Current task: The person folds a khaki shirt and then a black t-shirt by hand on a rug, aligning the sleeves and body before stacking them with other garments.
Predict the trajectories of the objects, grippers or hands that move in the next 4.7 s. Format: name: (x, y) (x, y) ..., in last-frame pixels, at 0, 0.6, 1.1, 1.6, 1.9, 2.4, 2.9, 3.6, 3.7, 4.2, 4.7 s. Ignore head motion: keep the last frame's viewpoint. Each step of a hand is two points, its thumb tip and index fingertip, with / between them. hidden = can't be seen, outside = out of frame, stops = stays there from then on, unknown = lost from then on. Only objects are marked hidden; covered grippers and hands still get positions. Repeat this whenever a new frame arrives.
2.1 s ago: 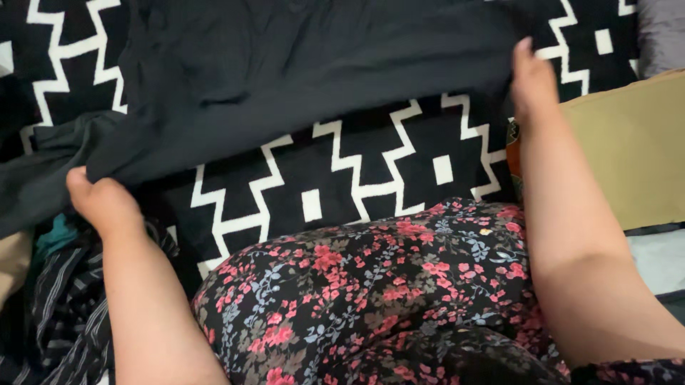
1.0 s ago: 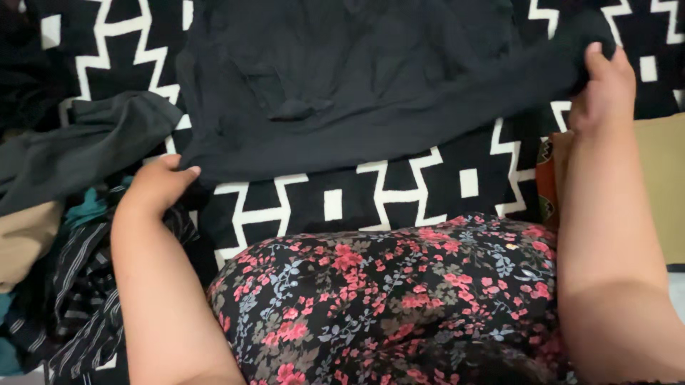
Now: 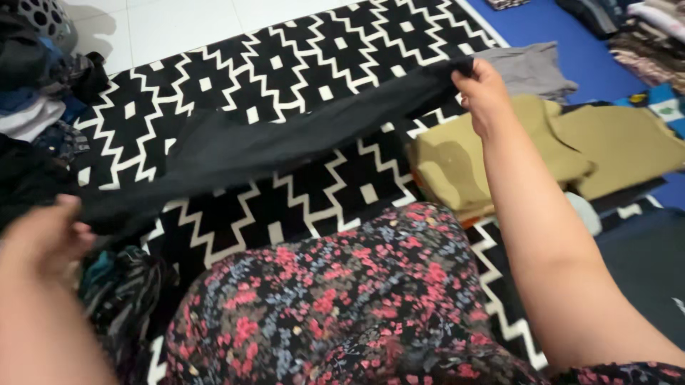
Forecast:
black t-shirt with white logo: (284, 144) (239, 121) (282, 111) (271, 116) (266, 119) (273, 139) (257, 160) (269, 165) (272, 169) (281, 149) (277, 138)
left hand: (86, 202)/(88, 218) (92, 120)/(100, 131) outside/(18, 25) outside (135, 235)/(143, 231) (171, 268)/(174, 263) (186, 269)/(167, 239) (162, 291)/(144, 270) (161, 289)/(142, 266) (178, 252)/(135, 235) (219, 254)/(202, 230)
right hand: (454, 73)/(456, 68) outside outside outside (441, 109)/(442, 105) (424, 145)/(426, 143) (376, 140)/(379, 117) (419, 123)/(427, 123) (418, 127)/(427, 127) (420, 130)/(433, 113) (391, 187)/(377, 169)

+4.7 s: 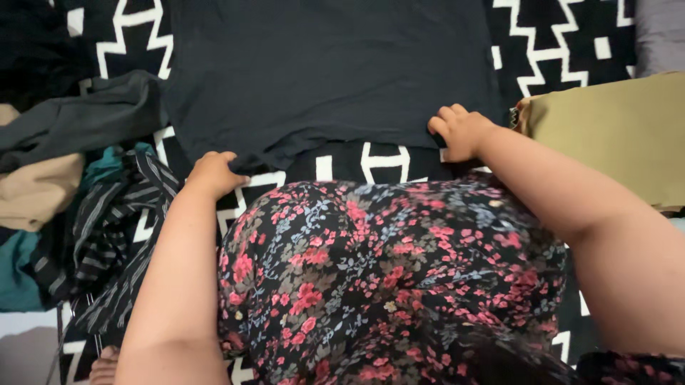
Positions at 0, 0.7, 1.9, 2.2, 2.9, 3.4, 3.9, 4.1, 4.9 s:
black t-shirt with white logo: (332, 70) (329, 52) (333, 83) (340, 94) (349, 94) (338, 75) (347, 93) (344, 108) (312, 130)
left hand: (246, 185)/(231, 155) (184, 163)/(192, 142) (175, 158)/(164, 155) (193, 171)/(175, 171) (179, 163)/(170, 170) (209, 119)/(192, 117) (193, 135)/(185, 147) (193, 192)/(179, 188) (248, 213)/(230, 180)
right hand: (444, 156)/(435, 131) (517, 95)/(514, 92) (493, 92)/(501, 92) (516, 89)/(524, 83) (510, 94)/(536, 95) (310, 105)/(317, 91) (358, 107)/(361, 101) (455, 116)/(452, 107) (370, 184)/(352, 160)

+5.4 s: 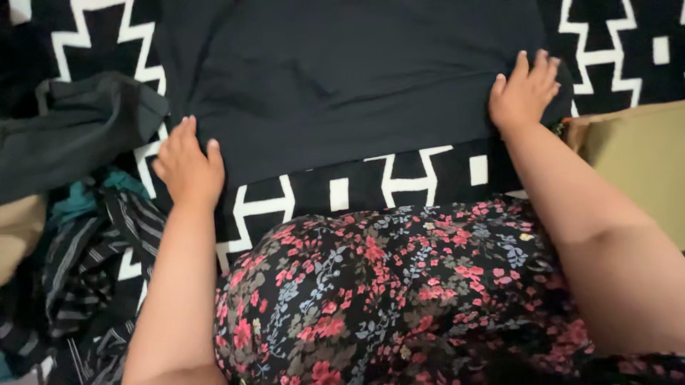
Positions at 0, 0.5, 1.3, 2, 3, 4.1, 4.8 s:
black t-shirt with white logo: (359, 75) (376, 48) (360, 58) (376, 74) (386, 47) (377, 90) (358, 101)
left hand: (216, 144)/(189, 118) (230, 38)/(207, 39) (226, 107)/(203, 72) (158, 112)/(162, 107) (162, 106)/(165, 103) (169, 48)/(173, 64) unknown
right hand: (490, 79)/(507, 50) (301, 60)/(309, 40) (336, 130)/(324, 95) (516, 91)/(536, 64) (559, 76)/(587, 68) (457, 39)/outside unknown

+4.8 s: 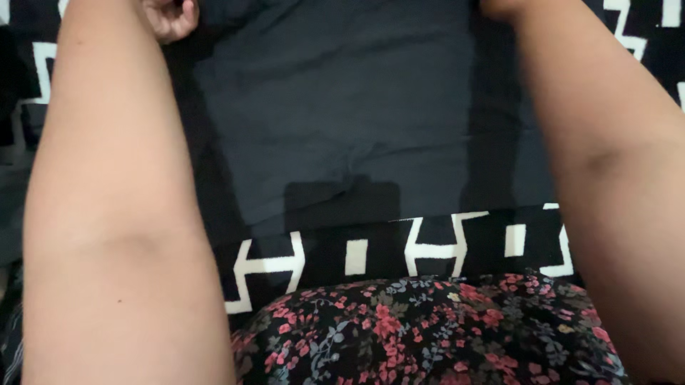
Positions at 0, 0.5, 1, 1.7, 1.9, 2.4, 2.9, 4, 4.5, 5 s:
black t-shirt with white logo: (373, 95) (355, 107) (379, 60) (366, 77) (347, 96) (351, 135) (344, 134) (342, 143) (348, 148) (401, 142)

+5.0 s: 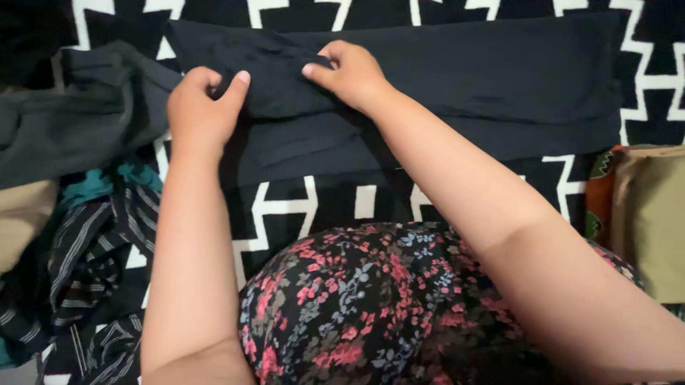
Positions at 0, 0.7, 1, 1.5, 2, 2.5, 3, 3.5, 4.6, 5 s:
black t-shirt with white logo: (412, 94) (419, 92) (430, 96) (448, 90) (407, 100) (416, 88) (410, 101) (358, 141) (383, 123) (405, 110)
left hand: (245, 80)/(219, 90) (222, 69)/(216, 84) (231, 42)/(229, 63) (241, 31)/outside (188, 9)/outside (171, 14)/(177, 17) (212, 77)/(206, 68) (275, 149)/(199, 88) (190, 84)/(174, 54) (175, 49)/(181, 39)
right hand: (309, 76)/(321, 60) (336, 56)/(343, 51) (341, 58)/(352, 41) (387, 46)/(389, 17) (523, 57)/(548, 25) (535, 51)/(564, 17) (527, 63)/(566, 31) (388, 132)/(399, 86) (558, 97)/(615, 95) (599, 107)/(639, 88)

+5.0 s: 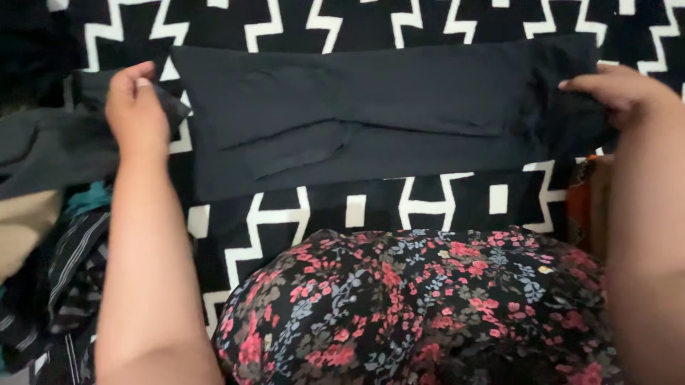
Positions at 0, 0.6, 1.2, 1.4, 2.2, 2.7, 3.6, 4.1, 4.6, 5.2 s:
black t-shirt with white logo: (380, 115) (296, 106) (291, 109) (291, 112) (286, 116) (281, 111) (458, 358) outside outside outside
left hand: (141, 77)/(147, 66) (179, 79)/(215, 67) (210, 72)/(195, 78) (202, 84)/(182, 86) (287, 148)/(258, 106) (296, 127)/(274, 105) (454, 298)/(565, 310) outside outside (656, 347)/(656, 323)
right hand: (562, 95)/(596, 73) (318, 97)/(330, 47) (327, 100)/(332, 63) (341, 84)/(357, 47) (314, 129)/(314, 91) (364, 110)/(391, 85) outside outside outside outside

